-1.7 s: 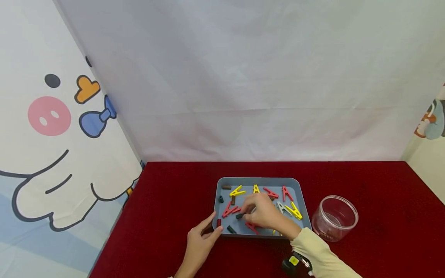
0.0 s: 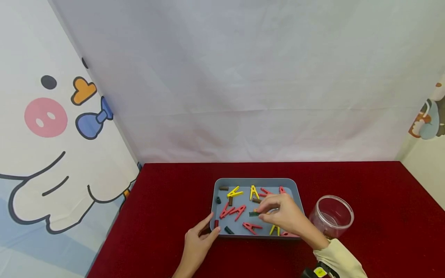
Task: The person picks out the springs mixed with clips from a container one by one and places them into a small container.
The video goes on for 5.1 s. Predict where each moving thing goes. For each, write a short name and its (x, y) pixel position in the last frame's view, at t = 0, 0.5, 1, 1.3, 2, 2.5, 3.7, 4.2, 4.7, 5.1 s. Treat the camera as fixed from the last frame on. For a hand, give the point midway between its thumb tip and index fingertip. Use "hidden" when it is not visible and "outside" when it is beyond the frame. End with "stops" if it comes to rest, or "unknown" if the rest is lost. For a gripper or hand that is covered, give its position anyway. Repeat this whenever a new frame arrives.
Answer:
dark green spring: (254, 214) (258, 215) (264, 214) (269, 213) (278, 211) (285, 210) (305, 210) (313, 209) (321, 209) (327, 210)
right hand: (252, 210) (256, 212) (263, 211) (267, 210) (277, 208) (283, 209) (302, 208) (311, 207) (317, 207) (322, 207)

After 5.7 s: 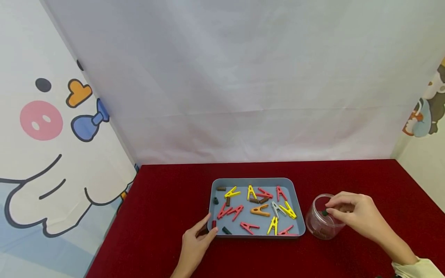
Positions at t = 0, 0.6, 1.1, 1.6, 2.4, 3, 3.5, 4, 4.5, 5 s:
dark green spring: (325, 212) (316, 224) (316, 224) (316, 224) hidden hidden hidden hidden hidden hidden
right hand: (318, 206) (320, 205) (312, 200) (299, 196) (282, 195) (273, 195) (267, 195) (263, 195) (258, 194) (255, 195)

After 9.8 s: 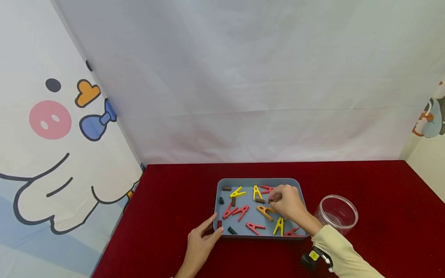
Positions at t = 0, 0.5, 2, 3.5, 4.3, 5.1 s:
brown spring: (271, 200) (272, 200) (277, 202) (292, 204) (303, 205) (313, 206)
right hand: (264, 198) (265, 198) (271, 203) (285, 207) (296, 209) (306, 207)

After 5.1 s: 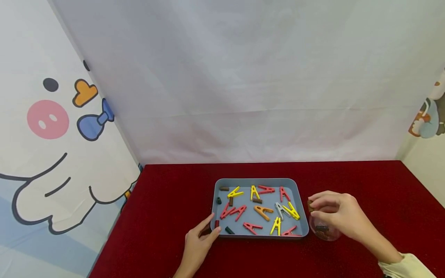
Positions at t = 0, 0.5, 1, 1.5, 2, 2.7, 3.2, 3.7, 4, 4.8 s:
brown spring: (310, 205) (315, 205) (320, 204) (324, 206) (326, 209) hidden hidden hidden hidden hidden
right hand: (302, 207) (307, 206) (312, 205) (316, 206) (317, 207) (313, 200) (301, 196) (290, 194) (283, 194) (273, 195)

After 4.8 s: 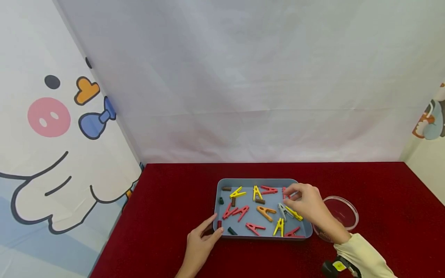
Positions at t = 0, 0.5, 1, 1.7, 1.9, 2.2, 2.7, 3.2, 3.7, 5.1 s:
right hand: (276, 195) (271, 196) (267, 197) (263, 197) (262, 198) (259, 198) (258, 198) (258, 198) (258, 199) (264, 199)

